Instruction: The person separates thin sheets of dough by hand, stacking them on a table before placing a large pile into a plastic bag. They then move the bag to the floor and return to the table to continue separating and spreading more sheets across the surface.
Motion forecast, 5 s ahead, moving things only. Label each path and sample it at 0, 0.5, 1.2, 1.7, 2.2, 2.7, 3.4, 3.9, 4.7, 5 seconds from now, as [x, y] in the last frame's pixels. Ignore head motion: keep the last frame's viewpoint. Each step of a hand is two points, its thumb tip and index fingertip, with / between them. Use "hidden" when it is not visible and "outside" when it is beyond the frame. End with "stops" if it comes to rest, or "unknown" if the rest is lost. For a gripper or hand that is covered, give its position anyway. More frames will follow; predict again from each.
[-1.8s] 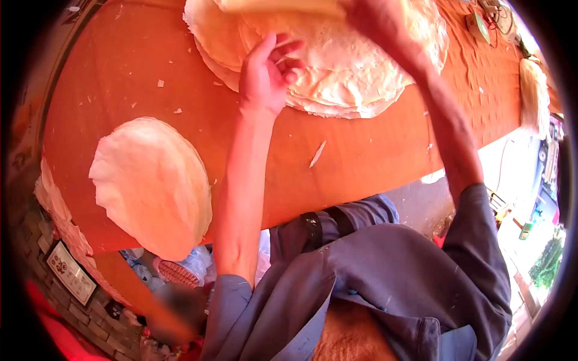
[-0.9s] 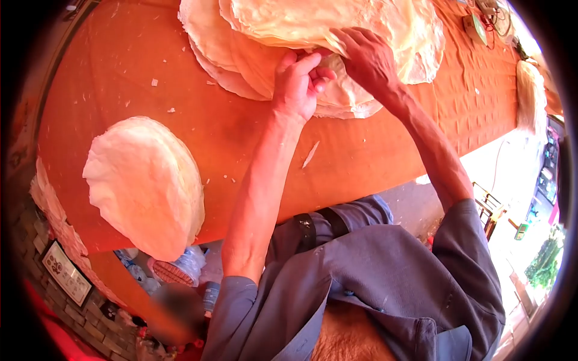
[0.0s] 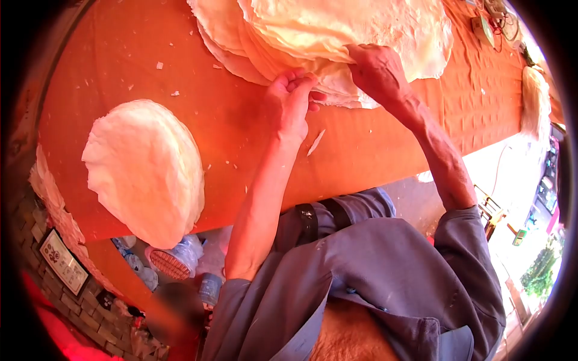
bunch of thin round dough sheets: [341, 22] [341, 20] [342, 26] [343, 31] [339, 33] hidden hidden [342, 9] [343, 63] [204, 210]
left hand: [311, 75]/[308, 75] [310, 67]/[309, 70] [298, 80]/[295, 75] [297, 80]/[293, 79] [311, 62]/[320, 60] [299, 88]/[300, 84] [318, 91]/[321, 84] [282, 76]/[276, 64] [341, 157]/[331, 138] [236, 170]/[241, 147]
right hand: [356, 59]/[355, 57] [350, 53]/[349, 52] outside [359, 63]/[354, 61] [332, 70]/[343, 61] [403, 27]/[408, 24] [400, 19]/[399, 5] [384, 39]/[381, 36] [302, 130]/[309, 110] [344, 316]/[332, 293]

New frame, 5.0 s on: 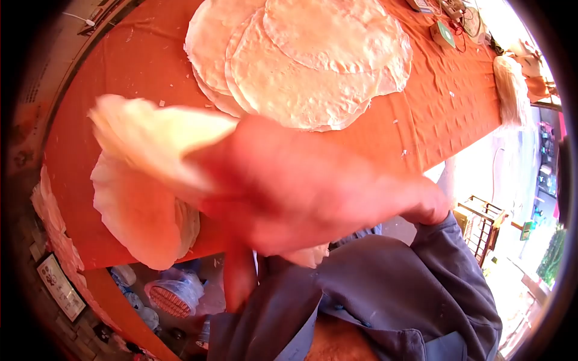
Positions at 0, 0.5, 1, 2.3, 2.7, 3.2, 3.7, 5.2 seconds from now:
bunch of thin round dough sheets: [185, 144] [267, 126] [272, 129] [152, 202] [148, 197] hidden hidden hidden
bunch of thin round dough sheets: [330, 29] [330, 29] [330, 29] [330, 29] [330, 29] [321, 35] [330, 30] [282, 55]
left hand: [222, 182]/[227, 166] [213, 172]/[210, 164] [222, 172]/[219, 163] [133, 250]/[134, 246] [122, 273]/[121, 271] [222, 202]/[214, 190] [256, 108]/[251, 107] [282, 84]/[280, 77]
right hand: [266, 218]/[265, 214] [319, 83]/[318, 69] [335, 80]/[333, 76] [155, 153]/[164, 138] [256, 102]/[262, 78] [365, 74]/[359, 54] [372, 61]/[369, 49] [289, 112]/[299, 84]

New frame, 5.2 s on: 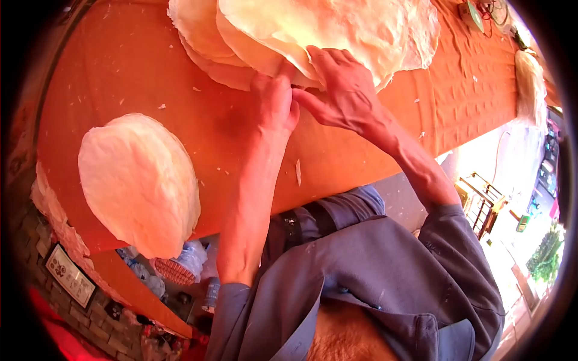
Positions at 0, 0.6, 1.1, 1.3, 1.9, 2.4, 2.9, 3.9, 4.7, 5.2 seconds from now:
bunch of thin round dough sheets: [316, 32] [391, 27] [329, 59] [328, 60] hidden hidden outside [259, 17] [275, 78] [281, 95]
left hand: [293, 53]/[290, 44] [314, 111]/[319, 104] [282, 117]/[301, 112] [299, 116]/[301, 108] [242, 77]/[246, 73] [241, 53]/[240, 53] [233, 43]/[232, 36] [266, 116]/[272, 97] [266, 153]/[277, 136] [252, 162]/[266, 138]
right hand: [302, 89]/[315, 53] outside [326, 124]/[330, 117] [330, 153]/[321, 123] outside outside outside [334, 23]/[349, 20] [296, 135]/[296, 132] [303, 159]/[288, 139]

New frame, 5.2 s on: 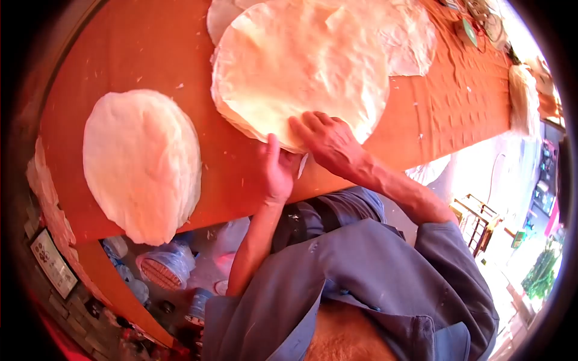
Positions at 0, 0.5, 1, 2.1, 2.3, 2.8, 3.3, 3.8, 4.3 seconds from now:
bunch of thin round dough sheets: [301, 72] [462, 8] [374, 1] [375, 11] [376, 12] [381, 18] outside outside [311, 6]
left hand: [264, 137]/[279, 120] [307, 81]/[314, 76] [342, 33]/[345, 36] [343, 49]/[344, 51] [352, 49]/[352, 49] [372, 48]/[374, 47] [296, 35]/[299, 37] [319, 34]/[325, 39] [317, 43]/[325, 41]

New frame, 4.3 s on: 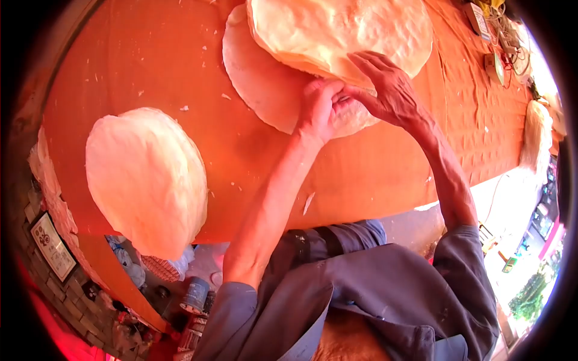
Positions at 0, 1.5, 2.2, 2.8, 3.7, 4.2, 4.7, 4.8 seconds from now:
bunch of thin round dough sheets: [339, 34] [324, 52] [314, 158] [296, 127] [303, 151] [129, 213] [145, 202] [147, 204]
left hand: [340, 81]/[349, 78] [246, 113]/[273, 106] [218, 176]/[235, 151] [230, 166]/[223, 150] [218, 177]/[215, 155] [118, 249]/[114, 238] [131, 239]/[131, 230] [133, 237]/[131, 228]
right hand: [347, 84]/[352, 60] [297, 120]/[296, 111] [409, 99]/[379, 81] [378, 80]/[378, 66] [429, 81]/[415, 43] [130, 155]/[127, 140] [151, 155]/[167, 121] [148, 163]/[162, 131]

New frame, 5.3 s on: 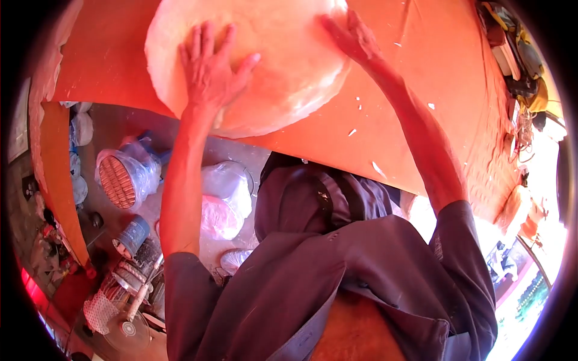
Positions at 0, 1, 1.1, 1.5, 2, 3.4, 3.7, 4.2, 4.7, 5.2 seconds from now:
thick pile of round dough sheets: [248, 56] [248, 56] [248, 56] [248, 56] [250, 50] [262, 44] [264, 43] [259, 43] [257, 62] [277, 100]
left hand: [251, 54]/[230, 24] [251, 65]/[224, 30] [248, 64]/[222, 31] [170, 73]/[145, 66] [175, 75]/[162, 70] [175, 86]/[178, 86] [182, 84]/[182, 85] [176, 90]/[175, 86] [187, 121]/[194, 118] [193, 154]/[209, 135]
right hand: [324, 25]/[341, 6] [240, 14]/outside [237, 6]/outside outside outside outside outside outside outside [353, 71]/[341, 72]

